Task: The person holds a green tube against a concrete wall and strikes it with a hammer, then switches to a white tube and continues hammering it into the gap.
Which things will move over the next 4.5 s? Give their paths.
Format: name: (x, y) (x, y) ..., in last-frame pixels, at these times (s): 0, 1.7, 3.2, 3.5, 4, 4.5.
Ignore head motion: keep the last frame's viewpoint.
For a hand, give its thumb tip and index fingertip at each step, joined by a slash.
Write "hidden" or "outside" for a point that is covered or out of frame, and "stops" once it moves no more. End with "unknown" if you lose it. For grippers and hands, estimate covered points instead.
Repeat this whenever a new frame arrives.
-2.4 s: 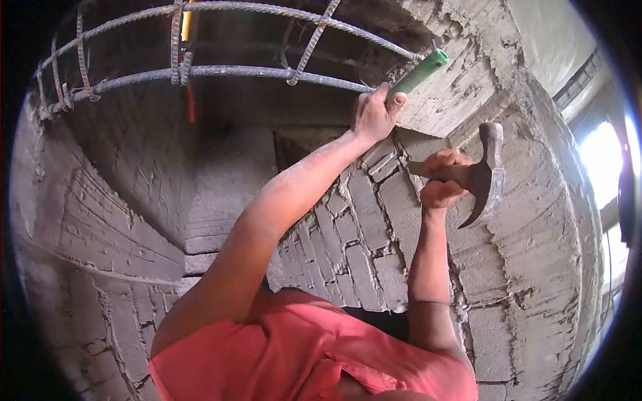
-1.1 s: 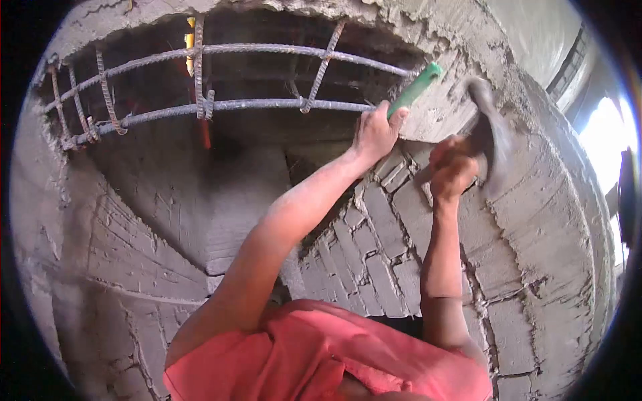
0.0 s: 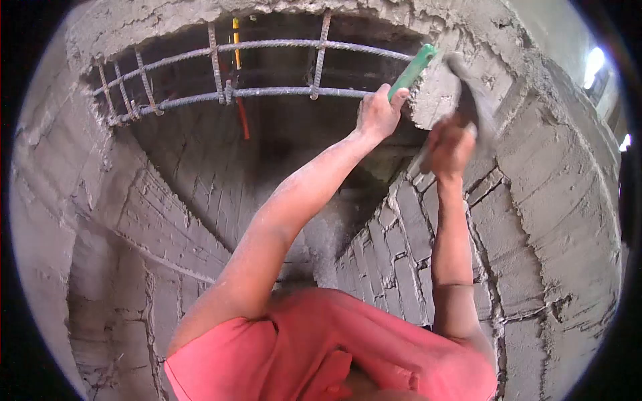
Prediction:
claw hammer with wooden handle: (456, 122) (469, 116) (479, 142) (444, 121) (451, 128) (471, 134)
green tube: (409, 74) (400, 67) (398, 66) (398, 65) (399, 64) (406, 65)
left hand: (407, 88)/(391, 97) (397, 80)/(383, 94) (391, 76)/(377, 94) (392, 79)/(378, 95) (392, 75)/(378, 94) (397, 76)/(388, 98)
right hand: (463, 126)/(440, 130) (481, 104)/(458, 100) (487, 155)/(455, 120) (434, 113)/(424, 120) (455, 128)/(432, 129) (479, 132)/(451, 130)

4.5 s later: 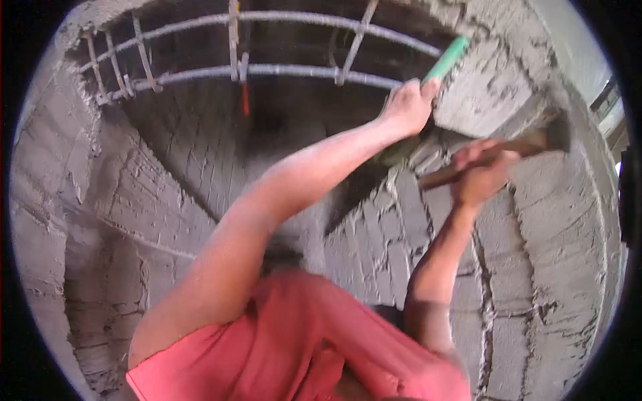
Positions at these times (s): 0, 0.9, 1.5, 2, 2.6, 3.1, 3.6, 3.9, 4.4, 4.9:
claw hammer with wooden handle: (504, 153) (492, 127) (553, 188) (563, 198) (549, 199) (514, 235) (423, 222) (429, 210) (454, 193) (449, 151)
green tube: (443, 65) (449, 68) (449, 68) (448, 65) (441, 72) (420, 99) (409, 104) (387, 67) (410, 61) (408, 56)
left hand: (435, 76)/(417, 93) (441, 87)/(433, 108) (442, 81)/(436, 104) (440, 81)/(433, 103) (427, 96)/(419, 112) (405, 116)/(388, 112) (388, 120)/(376, 109) (370, 97)/(361, 93) (404, 85)/(392, 94) (406, 78)/(406, 97)
right hand: (512, 154)/(485, 145) (493, 132)/(472, 135) (565, 211)/(542, 167) (564, 207)/(547, 168) (538, 216)/(530, 163) (519, 272)/(516, 218) (410, 230)/(401, 225) (415, 213)/(404, 207) (437, 209)/(425, 178) (435, 164)/(422, 161)

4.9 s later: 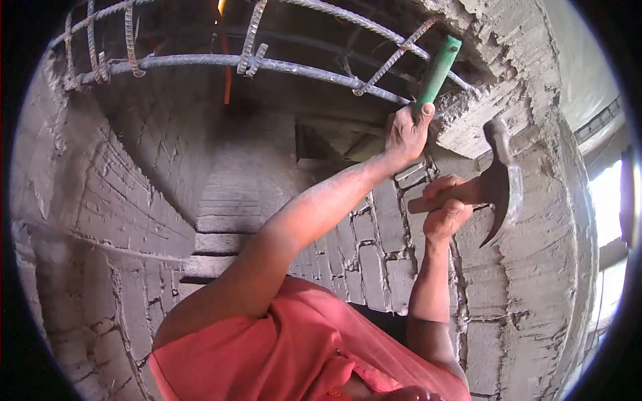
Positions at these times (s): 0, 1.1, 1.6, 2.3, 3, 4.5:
claw hammer with wooden handle: (471, 192) (492, 150) (521, 184) (494, 183) (547, 238) (327, 327)
green tube: (434, 80) (435, 78) (437, 81) (437, 78) (440, 80) (344, 307)
left hand: (433, 104)/(420, 119) (430, 102)/(413, 112) (432, 102)/(417, 114) (434, 104)/(417, 115) (436, 103)/(421, 116) (321, 315)/(321, 305)
right hand: (463, 207)/(438, 193) (476, 156)/(462, 160) (507, 199)/(476, 181) (476, 187)/(478, 169) (541, 275)/(529, 200) (344, 308)/(343, 302)

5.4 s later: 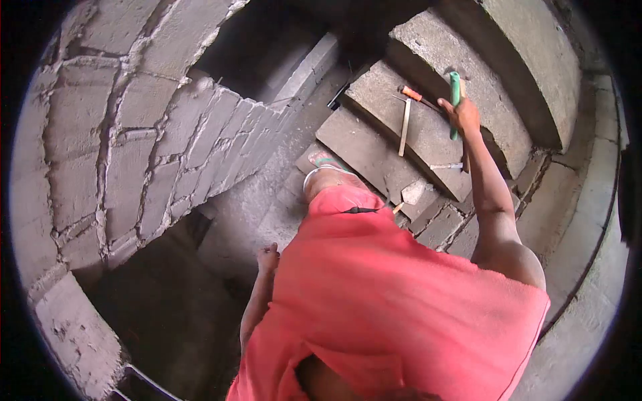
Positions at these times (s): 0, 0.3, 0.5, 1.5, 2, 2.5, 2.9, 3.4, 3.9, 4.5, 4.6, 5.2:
claw hammer with wooden handle: (464, 125) (419, 160) (425, 163) (404, 132) (405, 136) (363, 132) (209, 275) (185, 328) (153, 332) (147, 317) (141, 327) (141, 394)
green tube: (454, 102) (423, 149) (422, 146) (431, 132) (431, 132) hidden hidden hidden hidden hidden hidden hidden
white tube: (404, 127) (404, 127) (404, 127) (405, 105) (402, 112) (331, 124) (192, 294) outside outside outside outside outside
left hand: (276, 240)/(276, 244) (289, 222)/(288, 227) (285, 213)/(285, 218) (289, 222)/(289, 227) (288, 213)/(290, 220) (290, 182)/(304, 185) (209, 275)/(215, 269) outside outside outside stops
right hand: (437, 100)/(457, 108) (414, 148)/(429, 155) (416, 151)/(431, 149) (398, 135)/(403, 122) (399, 132)/(406, 119) (353, 139)/(349, 125) (223, 286)/(204, 275) (192, 335)/(168, 325) (177, 343)/(177, 332) (157, 325)/(173, 322) (152, 333)/(165, 332) outside/(155, 400)

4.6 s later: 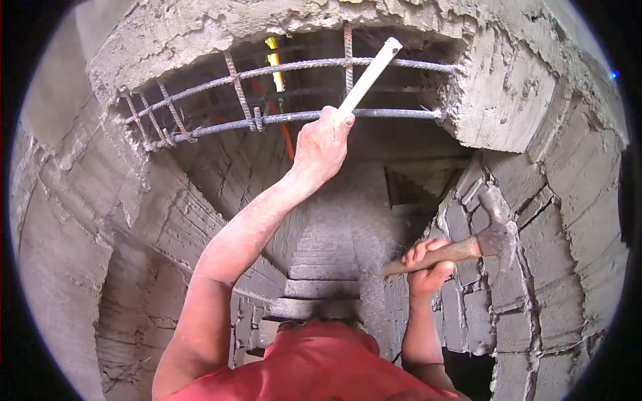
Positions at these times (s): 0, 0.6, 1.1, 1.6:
claw hammer with wooden handle: (461, 251) (473, 226) (454, 191) (408, 111)
right hand: (451, 266)/(430, 245) (448, 231)/(436, 182) (426, 197)/(411, 157) (407, 142)/(399, 144)

